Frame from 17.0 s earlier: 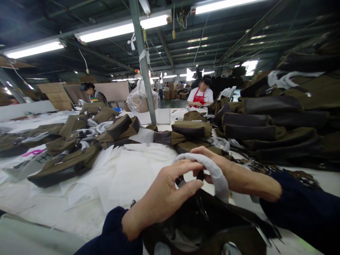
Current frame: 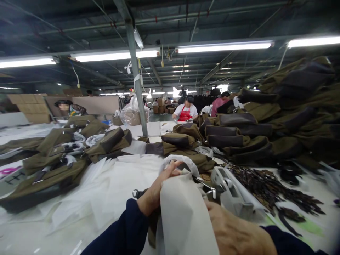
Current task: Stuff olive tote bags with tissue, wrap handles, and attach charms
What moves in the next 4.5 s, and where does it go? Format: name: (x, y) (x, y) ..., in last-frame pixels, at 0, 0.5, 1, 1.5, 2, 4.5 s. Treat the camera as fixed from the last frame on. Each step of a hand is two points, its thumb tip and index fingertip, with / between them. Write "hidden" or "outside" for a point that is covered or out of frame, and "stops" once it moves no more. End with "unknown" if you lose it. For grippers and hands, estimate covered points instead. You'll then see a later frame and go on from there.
olive tote bag with white-wrapped handles: (183, 205) (181, 215) (184, 216) (186, 216) (183, 207) (187, 214)
off-white stuffing paper sheet: (183, 216) (170, 189) (181, 190) (192, 191) (196, 180) hidden
left hand: (174, 161)/(186, 164) (171, 174)/(179, 178) unknown

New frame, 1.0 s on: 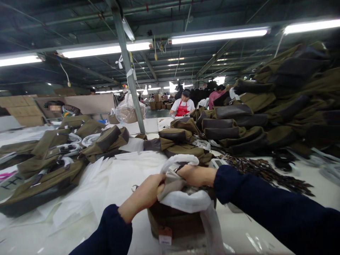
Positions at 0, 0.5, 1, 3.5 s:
olive tote bag with white-wrapped handles: (181, 208) (184, 209) (181, 200) (184, 206)
off-white stuffing paper sheet: (178, 184) (189, 184) (193, 173) hidden

